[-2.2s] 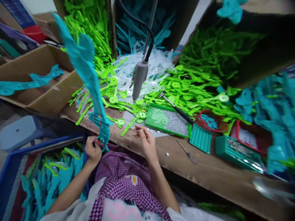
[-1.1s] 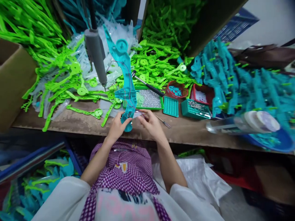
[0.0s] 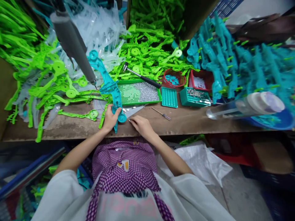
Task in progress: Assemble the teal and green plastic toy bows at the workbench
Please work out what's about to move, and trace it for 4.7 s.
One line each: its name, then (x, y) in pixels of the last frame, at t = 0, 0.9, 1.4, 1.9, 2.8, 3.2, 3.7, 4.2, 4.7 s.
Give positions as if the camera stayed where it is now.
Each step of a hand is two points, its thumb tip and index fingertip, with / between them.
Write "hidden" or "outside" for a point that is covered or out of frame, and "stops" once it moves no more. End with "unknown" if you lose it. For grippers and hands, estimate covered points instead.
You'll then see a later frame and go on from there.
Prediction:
teal plastic bow half: (112, 90) (116, 87) (116, 88) (116, 87) (113, 87) (112, 86) (114, 88) (117, 87) (139, 81)
left hand: (120, 108)/(115, 108) (125, 109)/(119, 108) (124, 109)/(119, 108) (122, 110)/(119, 109) (122, 109)/(116, 108) (122, 109)/(117, 108) (122, 109)/(117, 108) (123, 111)/(120, 109) (117, 111)/(122, 106)
right hand: (132, 123)/(130, 123) (120, 105)/(119, 107) (130, 112)/(128, 109) (121, 108)/(119, 104) (125, 112)/(126, 113) (125, 112)/(125, 111) (120, 105)/(119, 105) (122, 108)/(122, 108) (128, 111)/(127, 112)

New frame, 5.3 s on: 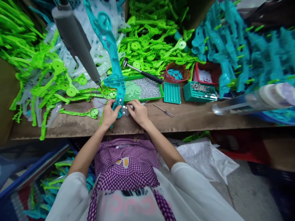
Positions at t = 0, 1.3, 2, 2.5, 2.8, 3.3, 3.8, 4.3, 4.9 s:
teal plastic bow half: (117, 78) (118, 80) (118, 80) (117, 80) (113, 81) (128, 74) (116, 76) (113, 81) (112, 81)
small thin metal tool: (163, 110) (163, 109) (125, 112) (125, 104) (126, 103) (135, 104) (137, 107) stops
right hand: (127, 105)/(126, 105) (161, 108)/(160, 110) (126, 102)/(123, 104) (130, 102)/(127, 105) (126, 105)/(129, 105) (131, 104)/(129, 103) (135, 111)/(133, 109) (131, 110)/(130, 110) (125, 114)/(125, 115)

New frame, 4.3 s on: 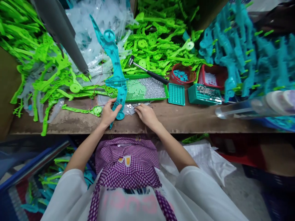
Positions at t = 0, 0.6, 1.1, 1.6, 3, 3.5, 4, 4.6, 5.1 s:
teal plastic bow half: (118, 79) (117, 79) (120, 79) (118, 78) (118, 81) (117, 81) (133, 87) (141, 119) (141, 120)
left hand: (121, 105)/(117, 100) (121, 104)/(117, 99) (121, 105)/(120, 100) (122, 105)/(119, 100) (121, 105)/(118, 100) (121, 106)/(118, 100) (124, 116)/(124, 108) (120, 106)/(121, 106) (125, 112)/(126, 113)
right hand: (134, 109)/(134, 110) (128, 113)/(128, 114) (123, 101)/(123, 104) (125, 101)/(123, 100) (122, 103)/(119, 102) (121, 103)/(119, 103) (140, 100)/(144, 93) (152, 126)/(150, 129) (123, 109)/(118, 108)

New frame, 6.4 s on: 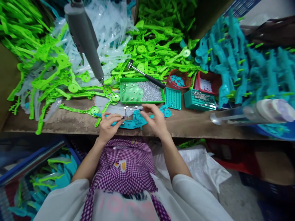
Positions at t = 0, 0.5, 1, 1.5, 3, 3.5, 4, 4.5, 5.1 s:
teal plastic bow half: (137, 121) (137, 121) (138, 118) (134, 117) (145, 118) (146, 117) (149, 117) (149, 117) (145, 115)
left hand: (124, 118)/(123, 119) (124, 124)/(123, 123) (126, 123)/(124, 123) (121, 123)/(120, 122) (133, 120)/(133, 118) (133, 121)/(134, 120) (132, 122)/(138, 122) (131, 121)/(134, 121) (132, 119)/(135, 114)
right hand: (139, 109)/(138, 104) (139, 100)/(137, 101) (151, 109)/(150, 108) (144, 89)/(142, 91) (164, 113)/(166, 113) (181, 114)/(178, 118) (162, 71)/(156, 68) (124, 115)/(123, 109) (142, 118)/(140, 115)

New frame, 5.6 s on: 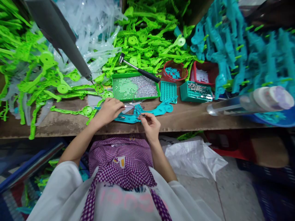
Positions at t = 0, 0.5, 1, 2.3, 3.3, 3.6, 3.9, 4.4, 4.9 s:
green plastic strip with disc: (73, 112) (73, 112) (73, 112) (73, 112) (74, 104) (93, 103) (108, 103) (104, 90) (105, 105)
left hand: (124, 109)/(123, 109) (81, 111)/(80, 112) (66, 96)/(65, 96) (41, 117)/(40, 117) (51, 143)/(54, 145) (90, 144)/(91, 137) (103, 115)/(103, 107) (119, 135)/(121, 133) (93, 111)/(93, 106)
right hand: (141, 117)/(141, 115) (146, 113)/(148, 115) (148, 113)/(150, 117) (135, 118)/(133, 114) (87, 108)/(89, 103) (104, 108)/(105, 104) (121, 111)/(122, 106) (124, 104)/(122, 97) (125, 114)/(125, 108)

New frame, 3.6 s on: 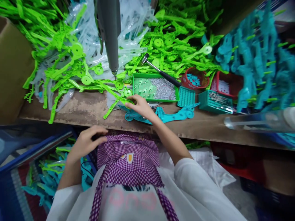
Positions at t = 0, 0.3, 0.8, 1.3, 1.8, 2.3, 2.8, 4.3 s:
teal plastic bow half: (160, 116) (160, 116) (160, 116) (160, 116) (160, 116) (164, 117) (169, 127) (154, 121)
green plastic strip with disc: (118, 97) (134, 100) (144, 85) (135, 101) (119, 99) (126, 103) stops
green plastic strip with disc: (114, 104) (114, 104) (114, 104) (114, 100) (109, 90) stops
left hand: (109, 137)/(110, 130) (121, 111)/(122, 103) (136, 132)/(138, 132) (111, 105)/(111, 100) (109, 125)/(107, 122) (133, 125)/(133, 115) (139, 134)/(140, 128) (119, 127)/(117, 126)
right hand: (125, 104)/(125, 100) (143, 109)/(142, 105) (153, 102)/(150, 95) (147, 113)/(146, 107) (130, 107)/(129, 99) (171, 127)/(170, 126) (175, 130)/(175, 129) (149, 113)/(144, 112)

